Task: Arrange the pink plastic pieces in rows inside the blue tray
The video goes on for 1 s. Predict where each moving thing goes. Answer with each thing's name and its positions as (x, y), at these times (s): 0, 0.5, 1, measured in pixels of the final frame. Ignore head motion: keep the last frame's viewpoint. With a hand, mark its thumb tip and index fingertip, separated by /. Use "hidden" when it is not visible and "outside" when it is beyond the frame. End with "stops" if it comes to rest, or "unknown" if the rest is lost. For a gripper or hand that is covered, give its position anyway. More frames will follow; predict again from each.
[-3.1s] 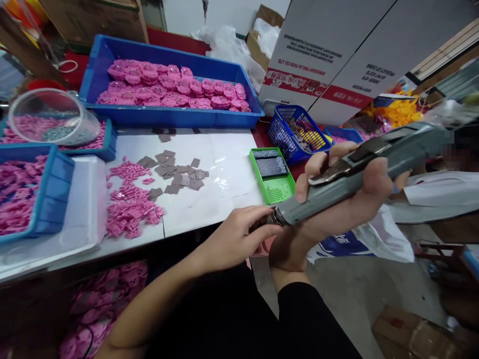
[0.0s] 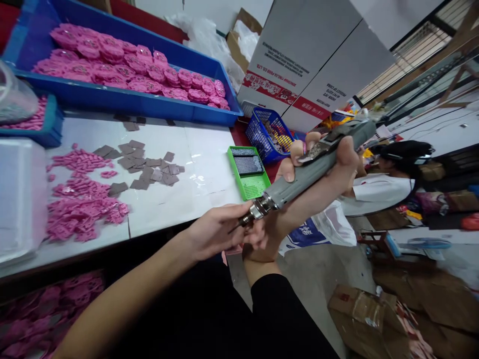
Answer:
gray electric screwdriver: (314, 168) (314, 166) (324, 179)
left hand: (261, 203)/(256, 235) (254, 211)/(248, 212) (261, 221)/(253, 246)
right hand: (352, 133)/(325, 140) (342, 133)/(319, 139) (392, 121)/(336, 147)

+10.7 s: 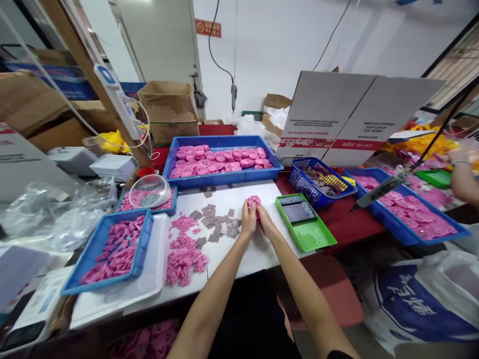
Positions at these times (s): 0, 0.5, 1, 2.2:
left hand: (256, 202)/(252, 198) (257, 202)/(252, 198) (258, 201)/(250, 196) (259, 221)/(250, 204)

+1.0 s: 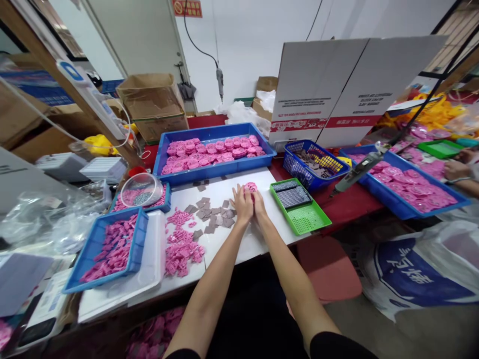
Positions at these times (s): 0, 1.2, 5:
left hand: (251, 188)/(245, 185) (255, 208)/(244, 192) (185, 129)/(185, 134)

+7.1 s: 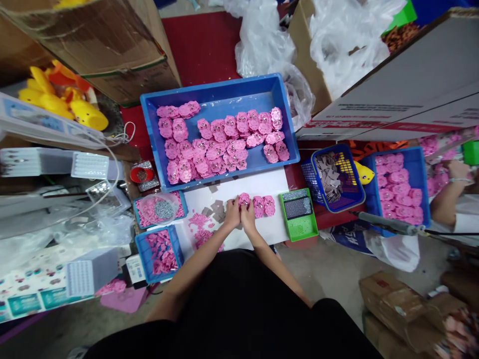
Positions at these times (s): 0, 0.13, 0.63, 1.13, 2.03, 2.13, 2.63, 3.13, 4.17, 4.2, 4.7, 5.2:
stack of pink plastic pieces: hidden hidden (256, 186) (255, 187) hidden hidden hidden hidden (236, 177) stops
stack of pink plastic pieces: (204, 129) (204, 129) (204, 129) (204, 129) (212, 127) (213, 130) (209, 129) (205, 128) (257, 188) (257, 188) (258, 188) (263, 184)
left hand: (245, 205)/(239, 197) (246, 205)/(240, 196) (257, 198)/(251, 186) (196, 163)/(196, 163) (195, 128)/(187, 125) (197, 132)/(190, 127) (222, 197)/(224, 190) (224, 208)/(227, 201) (242, 215)/(239, 209) (242, 215)/(239, 209) (242, 218)/(240, 212) (240, 219)/(238, 213)
right hand: (241, 201)/(245, 197) (241, 200)/(246, 196) (256, 184)/(256, 181) (253, 191)/(255, 184) (202, 119)/(207, 111) (199, 120)/(205, 112) (202, 128)/(208, 118) (195, 126)/(199, 117) (258, 193)/(249, 183) (258, 192)/(250, 183) (255, 194)/(251, 185) (261, 191)/(258, 180)

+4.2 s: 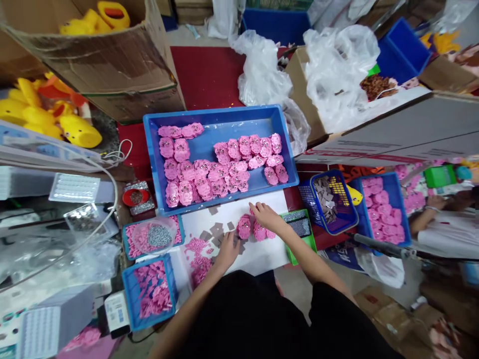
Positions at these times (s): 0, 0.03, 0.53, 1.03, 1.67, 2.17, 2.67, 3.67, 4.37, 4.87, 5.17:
stack of pink plastic pieces: (256, 209) (256, 209) (256, 208) (261, 205) (271, 201) (274, 203) stops
right hand: (259, 215)/(249, 205) (258, 214)/(250, 205) (254, 215)/(250, 206) (260, 212)/(256, 201) (269, 205)/(269, 195) (275, 204)/(278, 195) (268, 174)/(273, 169) (263, 174)/(269, 167) (263, 174)/(270, 166) (260, 175)/(265, 168) (258, 177)/(261, 169)

